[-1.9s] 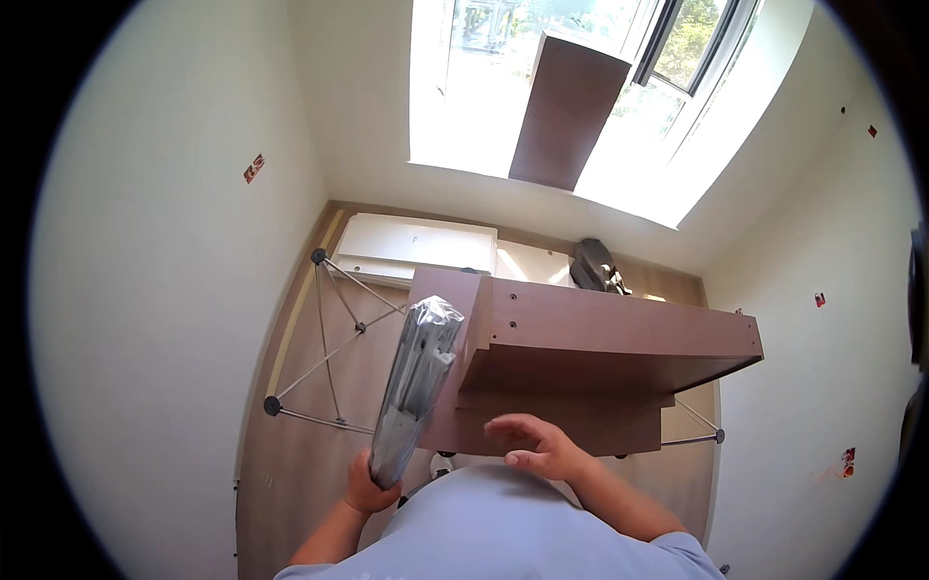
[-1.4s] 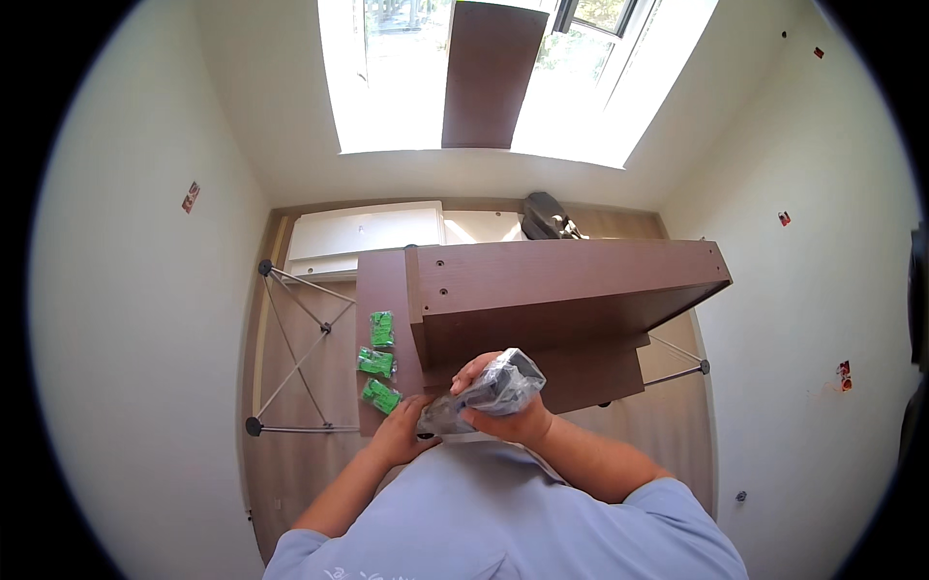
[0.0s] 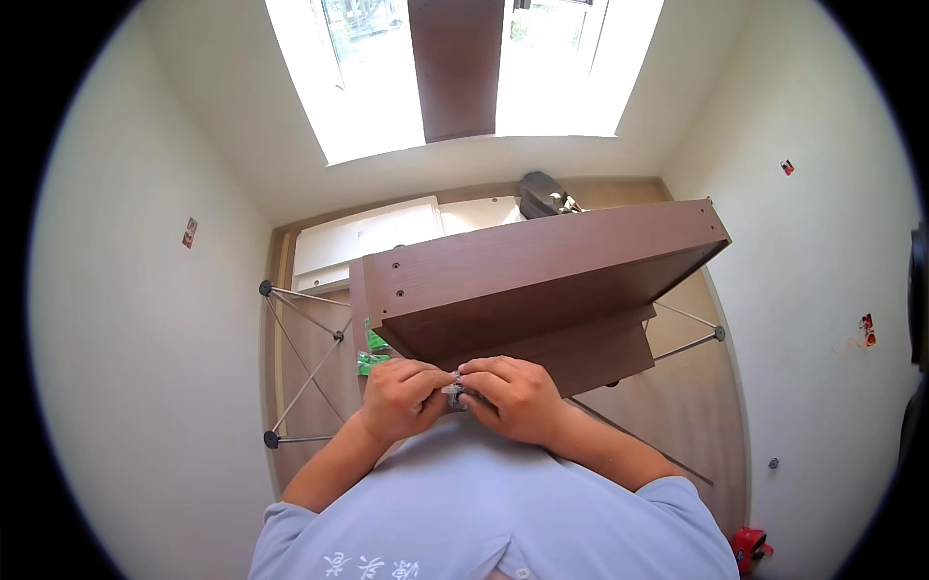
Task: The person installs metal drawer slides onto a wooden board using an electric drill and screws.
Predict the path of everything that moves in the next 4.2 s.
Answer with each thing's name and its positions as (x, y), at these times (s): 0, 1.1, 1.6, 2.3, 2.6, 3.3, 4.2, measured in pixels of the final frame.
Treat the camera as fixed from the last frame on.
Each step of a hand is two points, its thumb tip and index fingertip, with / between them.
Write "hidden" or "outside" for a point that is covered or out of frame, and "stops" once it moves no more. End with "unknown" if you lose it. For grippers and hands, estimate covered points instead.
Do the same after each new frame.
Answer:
metal drawer slide: (457, 393) (470, 406) (467, 401) (483, 398) (492, 398) (509, 385) (494, 392)
clear plastic wrapper: (456, 389) (467, 398) (470, 397) (483, 401) (492, 403) (505, 402) (488, 391)
left hand: (442, 387)/(450, 379) (467, 399)/(462, 395) (454, 402)/(447, 401) (496, 415)/(483, 379) (502, 405)/(490, 385) (504, 378)/(495, 372) (491, 406)/(482, 350)
right hand: (469, 400)/(470, 383) (474, 386)/(474, 391) (531, 360)/(521, 372) (496, 421)/(495, 406) (501, 418)/(505, 411) (506, 419)/(500, 419) (494, 402)/(503, 383)

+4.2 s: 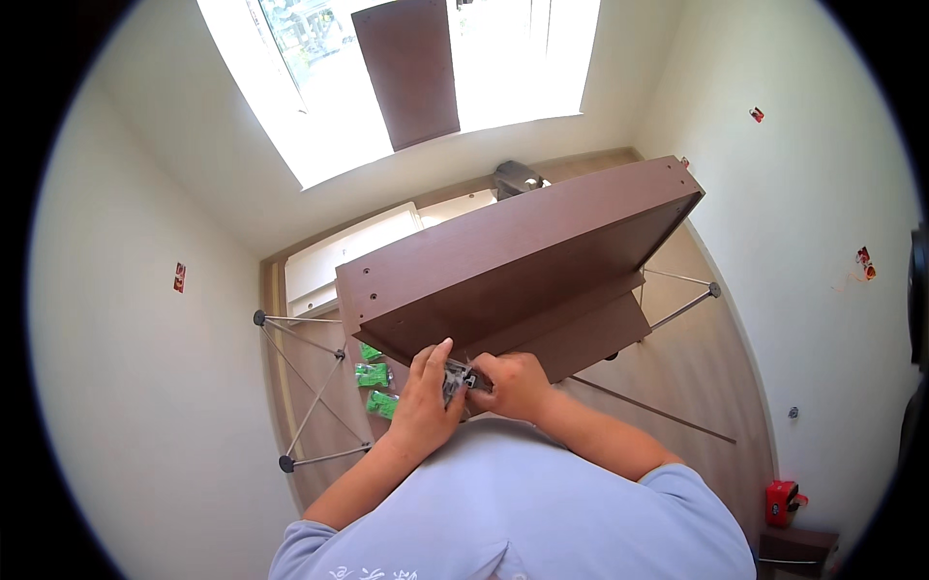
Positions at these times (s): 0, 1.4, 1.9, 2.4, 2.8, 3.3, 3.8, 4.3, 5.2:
metal drawer slide: (464, 380) (449, 381) (451, 380) (463, 385) (459, 383) (457, 393) (470, 389) (484, 407) (466, 363)
left hand: (463, 394)/(443, 340) (434, 369)/(433, 337) (432, 367)/(441, 344) (439, 367)/(451, 343) (437, 367)/(449, 345) (442, 375)/(447, 369) (465, 370)/(468, 369) (453, 363)/(471, 360) (452, 347)/(455, 348)
right hand: (468, 391)/(474, 370) (443, 356)/(443, 353) (438, 353)/(441, 348) (444, 354)/(448, 349) (462, 374)/(475, 368) (467, 382)/(469, 376) (469, 356)/(465, 366) (456, 351)/(448, 341) (450, 379)/(447, 353)

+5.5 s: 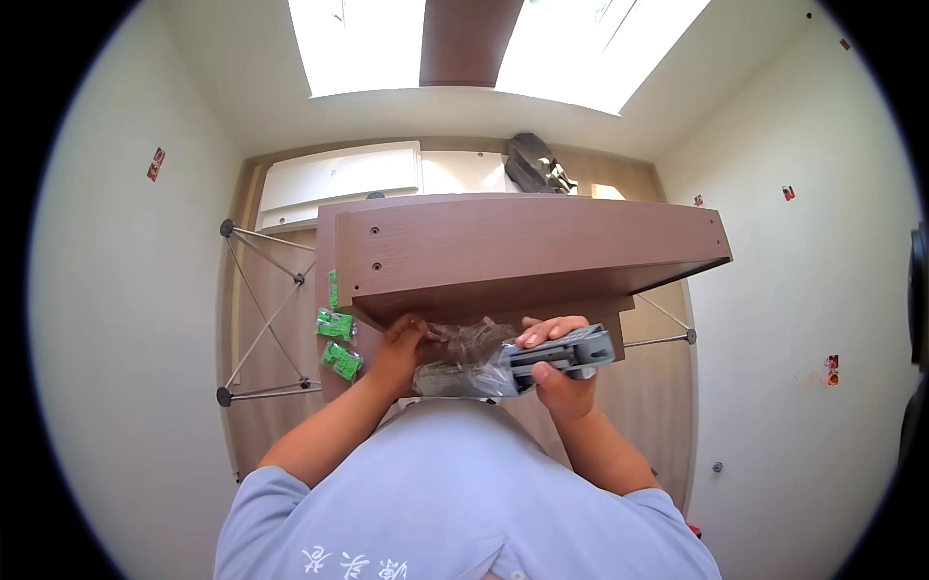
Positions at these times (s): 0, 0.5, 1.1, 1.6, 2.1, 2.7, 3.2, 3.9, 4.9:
metal drawer slide: (523, 362) (602, 378) (663, 369) (670, 380) (621, 392) (509, 392) (491, 395) (410, 352) (287, 310)
metal drawer slide: (525, 355) (573, 365) (598, 358) (635, 364) (603, 368) (553, 388) (549, 397) (485, 390) (323, 334)
clear plastic wrapper: (464, 362) (539, 371) (539, 376) (441, 429) (278, 400) (181, 288) hidden hidden hidden
green screw packet: (334, 287) (334, 287) (334, 287) (334, 287) (334, 287) (334, 287) (343, 278) (378, 205) (378, 205)
green screw packet: (335, 325) (335, 325) (335, 325) (335, 325) (335, 325) (335, 325) (347, 314) (371, 230) (371, 230)
green screw packet: (341, 361) (341, 361) (341, 361) (341, 361) (341, 361) (341, 361) (357, 346) (371, 258) (371, 258)
left hand: (421, 324)/(428, 328) (457, 349)/(462, 352) (453, 367)/(464, 372) (370, 445)/(380, 451) (254, 473)/(260, 472) (182, 325)/(190, 327) (334, 359)/(332, 309) (325, 309)/(326, 296) (297, 331)/(294, 319)
right hand: (534, 368)/(557, 332) (678, 370)/(678, 352) (743, 343)/(735, 335) (729, 362)/(722, 353) (674, 367)/(671, 358) (573, 374)/(573, 367) (560, 387)/(565, 378) (453, 352)/(474, 340) (293, 367)/(308, 333)

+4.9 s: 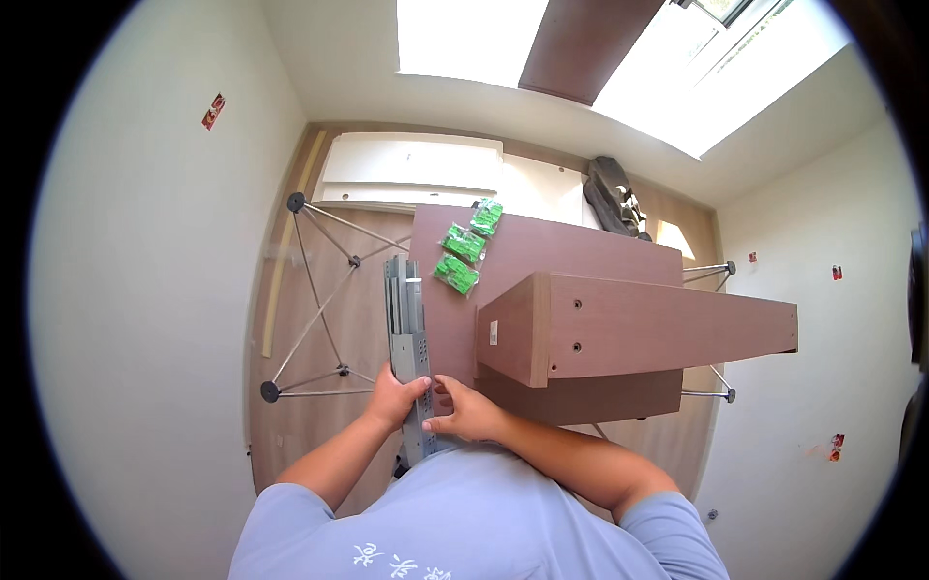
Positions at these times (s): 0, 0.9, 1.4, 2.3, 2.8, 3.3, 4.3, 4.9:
metal drawer slide: (411, 352) (434, 327) (424, 324) (424, 324) (424, 324) (438, 341) (414, 405) (667, 442)
metal drawer slide: (398, 345) (424, 316) (728, 416) stops
left hand: (428, 382)/(416, 361) (445, 345)/(407, 319) (453, 394)/(407, 361) (480, 458)/(439, 443) (424, 413)/(421, 408) (417, 353)/(413, 347) (413, 458)/(422, 414) (694, 512)/(740, 450)
right hand: (425, 427)/(435, 380) (514, 432)/(514, 426) (561, 443)/(559, 438) (628, 454)/(627, 449) (518, 463)/(520, 444) (422, 425)/(441, 408) (466, 500)/(470, 457) (672, 479)/(703, 450)

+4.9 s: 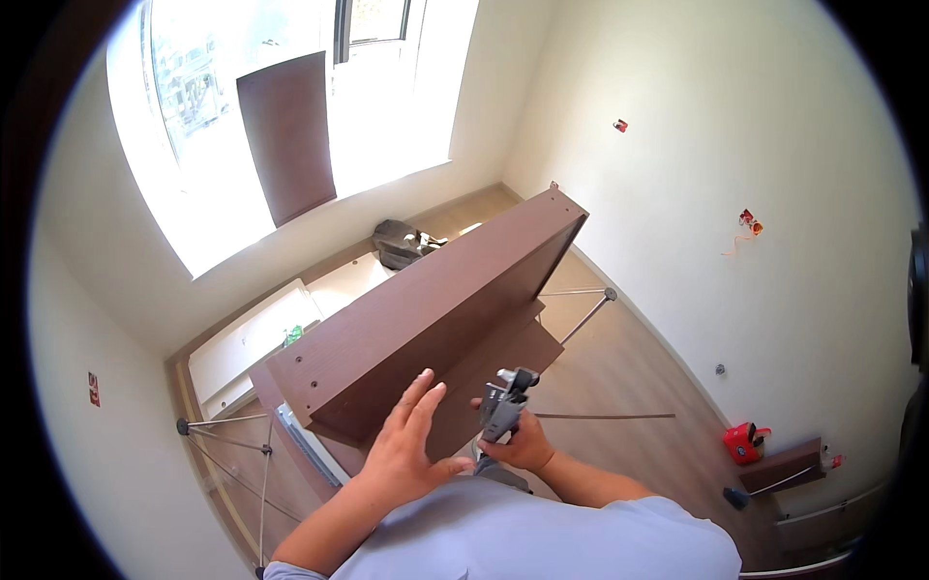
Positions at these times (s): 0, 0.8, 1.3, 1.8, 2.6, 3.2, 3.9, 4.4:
metal drawer slide: (502, 413) (580, 237) (568, 257) (572, 253) (575, 271) stops
metal drawer slide: (311, 447) (311, 447) (311, 447) (311, 447) (311, 447) (366, 508) (335, 499) (339, 572)
left hand: (469, 461)/(438, 387) (455, 276)/(415, 250) (460, 271)/(420, 248) (465, 268)/(426, 243) (463, 287)/(422, 262) (352, 490)/(331, 501) (316, 526)/(308, 514) outside
right hand: (482, 443)/(486, 402) (574, 246)/(579, 232) (562, 266)/(568, 252) (574, 254)/(583, 246) (604, 198)/(596, 191) (613, 312)/(610, 314) (532, 484)/(535, 476) outside/(286, 575)

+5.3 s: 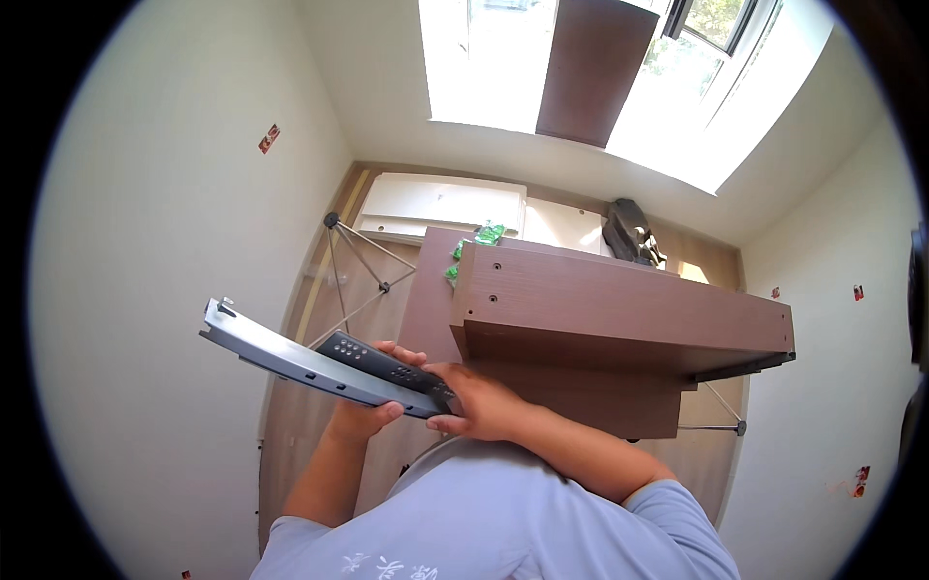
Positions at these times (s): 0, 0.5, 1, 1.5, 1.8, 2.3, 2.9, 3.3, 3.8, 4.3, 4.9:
metal drawer slide: (743, 367) (743, 367) (743, 367) (743, 367) (743, 367) (763, 362) (774, 367) (775, 347) stops
metal drawer slide: (334, 370) (430, 329) (439, 341) (430, 329) (424, 328) (419, 345) (426, 377) (486, 410) stops
green screw packet: (489, 233) (489, 233) (489, 233) (489, 233) (489, 233) (489, 233) (489, 233) (489, 233) (495, 215) (468, 249) (471, 218)
green screw packet: (462, 251) (462, 251) (462, 251) (462, 251) (462, 251) (462, 251) (462, 251) (462, 251) (462, 251) (463, 259) (454, 219)
green screw packet: (453, 274) (453, 274) (453, 274) (453, 274) (453, 274) (453, 274) (453, 274) (453, 274) (453, 274) (460, 275) (467, 239)
brown wooden drawer: (617, 319) (617, 319) (617, 319) (617, 319) (617, 319) (620, 322) (617, 334) (603, 341) stops
left hand: (403, 411)/(390, 342) (516, 352)/(492, 334) (529, 353)/(507, 341) (530, 353)/(508, 334) (524, 349)/(502, 320) (524, 346)/(508, 330) (511, 353)/(502, 333) (443, 258)/(433, 243) (482, 218)/(484, 194) (453, 257)/(465, 227) (462, 291)/(452, 268)
right hand: (438, 424)/(436, 374) (631, 451)/(634, 441) (661, 441)/(663, 434) (674, 425)/(673, 419) (748, 381)/(757, 374) (747, 358)/(759, 345) (737, 363)/(746, 351) (680, 457)/(690, 449) (589, 490)/(596, 488) (567, 472)/(580, 470) (687, 419)/(700, 412)

